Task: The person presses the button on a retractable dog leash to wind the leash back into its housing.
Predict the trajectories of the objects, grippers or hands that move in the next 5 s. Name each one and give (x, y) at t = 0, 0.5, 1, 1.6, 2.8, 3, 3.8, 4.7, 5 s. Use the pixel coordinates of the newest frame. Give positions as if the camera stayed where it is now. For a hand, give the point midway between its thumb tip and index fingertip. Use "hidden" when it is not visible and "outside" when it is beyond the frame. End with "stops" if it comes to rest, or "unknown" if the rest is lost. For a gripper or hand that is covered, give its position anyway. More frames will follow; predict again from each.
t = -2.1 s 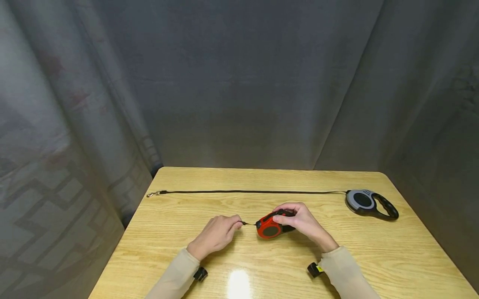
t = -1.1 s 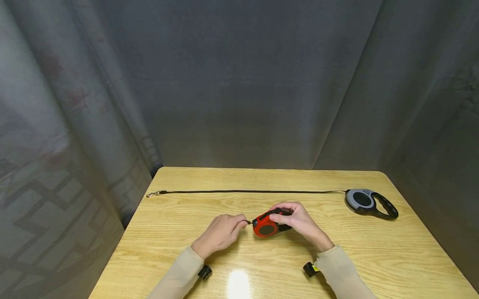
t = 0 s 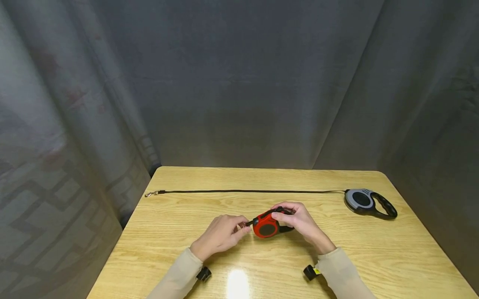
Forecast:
red retractable dog leash: (270, 224) (267, 223) (263, 226) (258, 231) (255, 241) stops
left hand: (253, 230) (255, 224) (255, 222) (247, 223) (248, 237) (248, 238) (248, 238) (245, 233) (229, 221)
right hand: (275, 215) (274, 213) (275, 214) (275, 226) (273, 239) (272, 239) (272, 239) (274, 236) (289, 225)

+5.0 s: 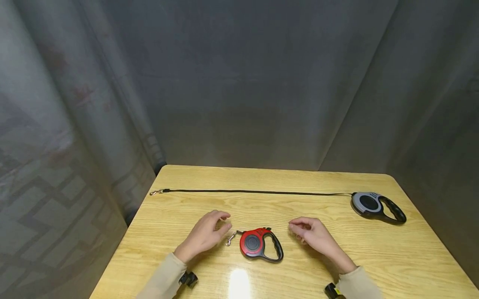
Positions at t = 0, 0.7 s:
left hand: (232, 222) (183, 202)
right hand: (293, 227) (360, 199)

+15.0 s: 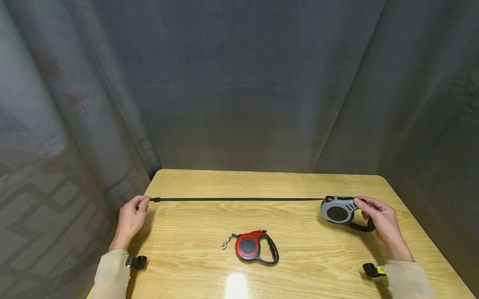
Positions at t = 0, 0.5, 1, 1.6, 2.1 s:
right hand: (361, 201) (359, 201) (356, 200) (353, 200) (350, 201)

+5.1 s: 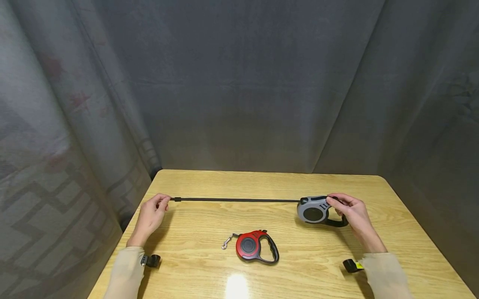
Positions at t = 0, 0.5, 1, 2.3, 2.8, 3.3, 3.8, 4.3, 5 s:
gray retractable dog leash: (319, 211) (317, 212) (315, 212) (311, 212) (310, 212) (308, 213) (304, 213) stops
left hand: (169, 200) (172, 200) (175, 201) (182, 201) (186, 202) (189, 202) (195, 202) (200, 203) (205, 203)
right hand: (333, 199) (330, 200) (328, 200) (323, 199) (322, 200) (319, 201) (316, 201) (313, 201) (311, 201)

